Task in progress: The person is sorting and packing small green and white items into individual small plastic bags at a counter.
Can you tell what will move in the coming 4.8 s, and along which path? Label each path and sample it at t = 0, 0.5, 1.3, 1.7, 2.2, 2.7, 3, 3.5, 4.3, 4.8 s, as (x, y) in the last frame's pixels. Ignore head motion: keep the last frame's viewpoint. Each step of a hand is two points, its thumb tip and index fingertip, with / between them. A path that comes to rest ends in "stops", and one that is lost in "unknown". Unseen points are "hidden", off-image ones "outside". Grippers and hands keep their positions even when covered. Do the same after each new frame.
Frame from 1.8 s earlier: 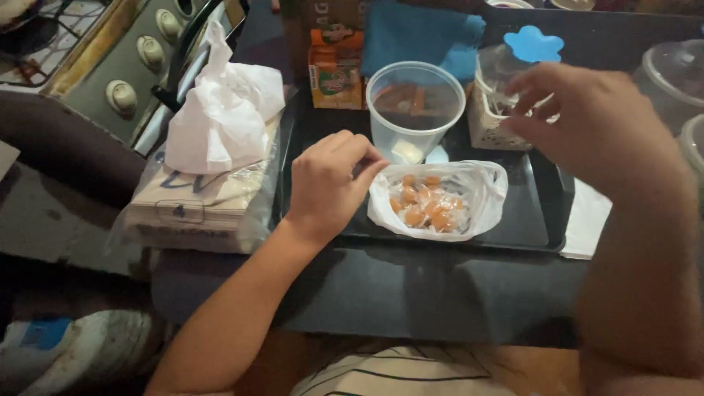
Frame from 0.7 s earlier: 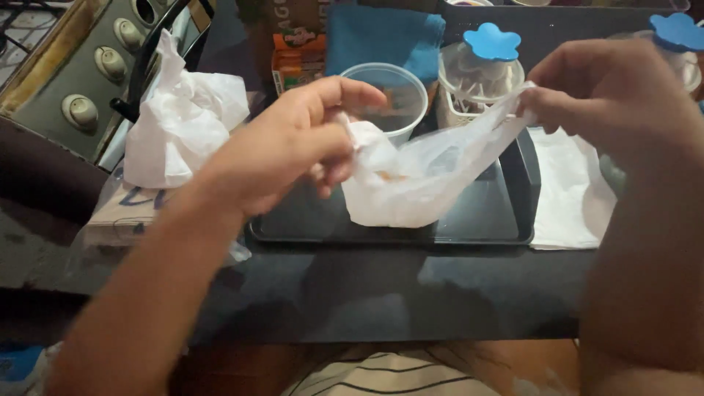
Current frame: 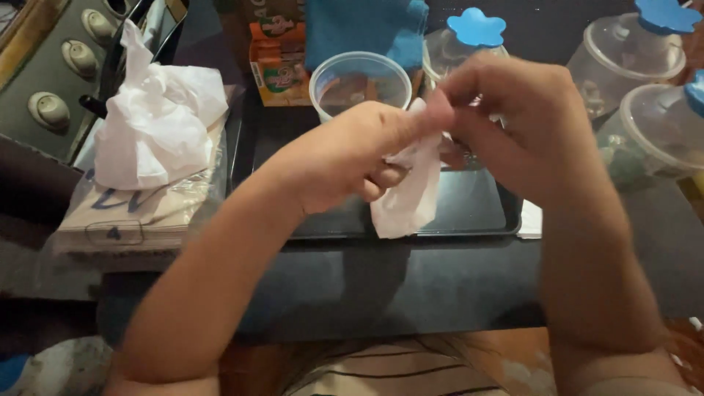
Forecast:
white plastic bag of orange candies: (407, 192) (387, 199) (417, 177) (400, 170) (387, 172) (403, 187) (414, 179) (205, 144) (170, 173) (137, 189)
left hand: (441, 100)/(442, 169) (389, 135)/(371, 137) (395, 114)/(422, 79) (394, 114)/(402, 132) (389, 102)/(360, 138) (412, 173)/(382, 148) (373, 162)/(389, 163) (86, 107)/(141, 96) (106, 183)/(150, 158) (369, 192)/(390, 183)
right hand: (448, 107)/(441, 112) (409, 83)/(411, 94) (418, 71)/(414, 84) (418, 121)/(411, 92) (425, 113)/(435, 108) (451, 125)/(456, 127) (466, 114)/(464, 98) (467, 116)/(466, 92) (482, 109)/(482, 77) (548, 199)/(552, 196)

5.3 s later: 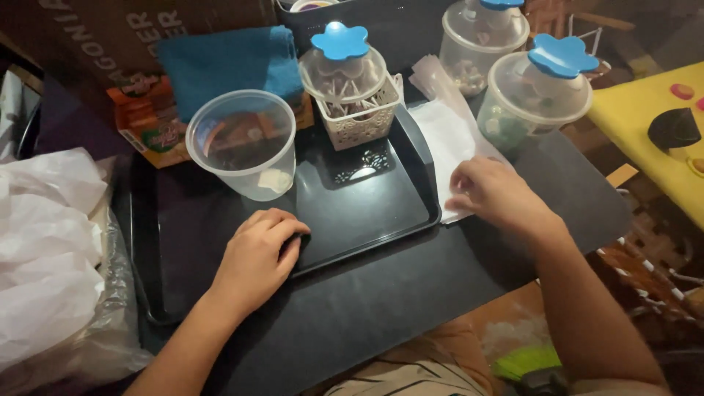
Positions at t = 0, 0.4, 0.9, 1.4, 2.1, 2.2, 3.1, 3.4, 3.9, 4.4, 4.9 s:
white plastic bag: (453, 134) (453, 134) (451, 140) (478, 122) (308, 164) (295, 180) (285, 221) (294, 211) (296, 207) (264, 253) (313, 190)
left hand: (297, 240)/(305, 232) (298, 240)/(307, 233) (299, 241)/(307, 233) (305, 240)/(310, 228) (205, 158)/(212, 159) (178, 137)/(190, 144) (217, 160)/(207, 176) (241, 170)/(226, 170) (239, 166)/(254, 152) (162, 159)/(197, 187) (151, 149)/(204, 165)
right hand: (448, 205)/(454, 187) (455, 193)/(458, 192) (460, 170)/(465, 172) (550, 123)/(552, 122) (390, 151)/(386, 150) (376, 136)/(351, 124) (330, 63)/(315, 109) (352, 65)/(333, 109) (361, 57)/(348, 101) (321, 111)/(330, 170) (358, 123)/(348, 151)

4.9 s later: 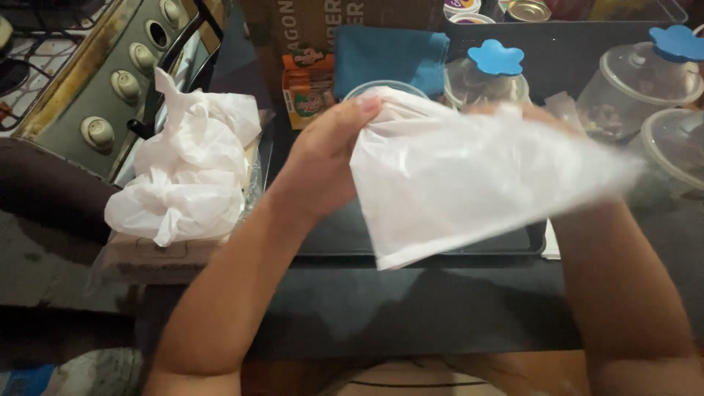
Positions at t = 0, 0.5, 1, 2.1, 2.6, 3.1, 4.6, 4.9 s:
white plastic bag: (468, 176) (476, 150) (397, 210) (395, 206) (398, 206) (398, 211) (409, 212) (410, 207)
left hand: (378, 102)/(408, 126) (406, 223)/(413, 198) (383, 254)/(366, 231) (374, 225)/(362, 225) (381, 232)/(379, 214) (388, 240)/(380, 221) (397, 213)/(388, 208) (374, 189)/(367, 175)
right hand: (545, 127)/(507, 152) (613, 137)/(553, 171) (420, 251)/(432, 226) (411, 201)/(425, 206) (413, 219)/(418, 212) (414, 238)/(425, 220) (419, 204)/(427, 203) (489, 81)/(522, 50)

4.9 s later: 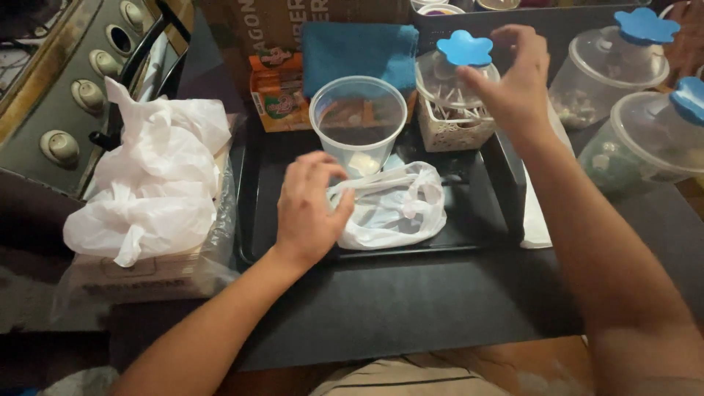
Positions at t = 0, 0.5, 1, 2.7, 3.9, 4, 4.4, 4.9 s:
clear domed lid with blue flower top: (456, 68) (471, 32) (350, 106) outside stops
clear plastic tub of green candies: (618, 160) (618, 160) (618, 160) (618, 160) (665, 103) (632, 81) (344, 126) (339, 130)
clear domed lid with blue flower top: (662, 124) (662, 124) (662, 124) (662, 124) outside outside (354, 73) (350, 75)
left hand: (350, 191)/(343, 177) (353, 192)/(308, 133) (357, 196)/(312, 134) (359, 213)/(354, 166) (362, 197)/(360, 160) (359, 192)/(355, 156) (341, 194)/(299, 135) (348, 203)/(308, 144)
right hand: (461, 74)/(492, 41) (475, 34)/(492, 6) (354, 119)/(357, 75) outside outside (672, 82)/(668, 38) (345, 90)/(359, 48) (351, 84)/(367, 53)

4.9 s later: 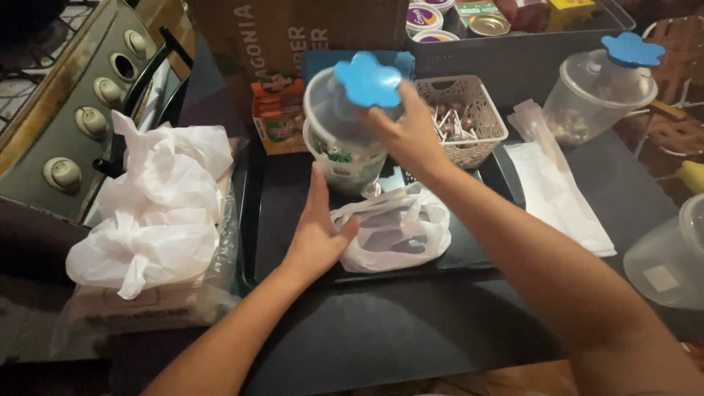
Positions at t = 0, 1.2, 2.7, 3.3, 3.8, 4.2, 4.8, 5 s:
white plastic bag: (393, 229) (379, 216) (371, 217) (383, 221) (377, 216) (380, 218) (377, 214) (373, 215)
clear domed lid with blue flower top: (357, 99) (464, 104) (447, 93) stops
green and white wrapped candies: hidden hidden hidden hidden hidden (394, 167) (369, 217) (369, 217)
left hand: (358, 222)/(318, 165) (363, 249)/(364, 248) (353, 248)/(345, 235) (361, 236)/(351, 231) (330, 224)/(327, 212) (358, 258)/(339, 235) (345, 249)/(338, 252) (343, 248)/(335, 253)
right hand: (359, 109)/(374, 79) (476, 98)/(487, 85) (405, 222)/(409, 217) (382, 175)/(378, 163) (358, 149)/(345, 151) (387, 174)/(376, 156) (354, 152)/(351, 138) (352, 157)/(350, 147)

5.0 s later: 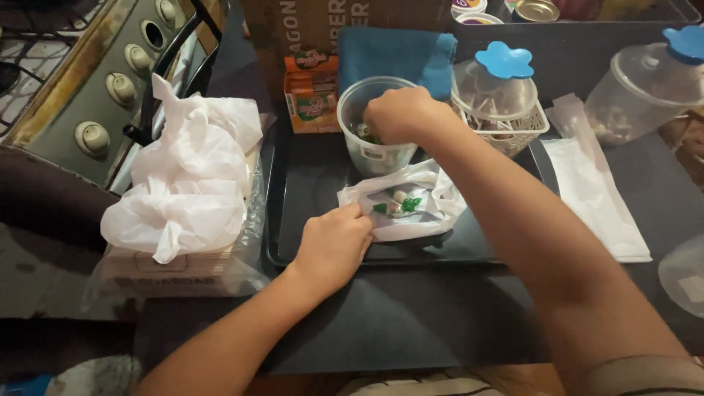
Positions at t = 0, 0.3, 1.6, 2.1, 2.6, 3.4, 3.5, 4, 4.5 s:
white plastic bag: (405, 204) (403, 204) (395, 221) stops
clear plastic tub of green candies: (377, 130) (377, 130) (366, 156) (365, 147) (358, 149) (347, 141) (347, 141) (350, 143) (363, 149)
left hand: (368, 235)/(361, 239) (368, 234)/(360, 240) (378, 212)/(326, 123) (378, 208)/(327, 128) (382, 202)/(321, 126) (367, 194)/(297, 123) (367, 194)/(297, 123) (370, 196)/(301, 125) (382, 209)/(360, 140)
right hand: (383, 143)/(382, 133) (411, 139)/(405, 124) (421, 170)/(397, 156) (360, 193)/(357, 172) (366, 172)/(359, 161) (420, 163)/(411, 147) (427, 168)/(421, 162) (416, 177)/(406, 171) (367, 165)/(372, 155)

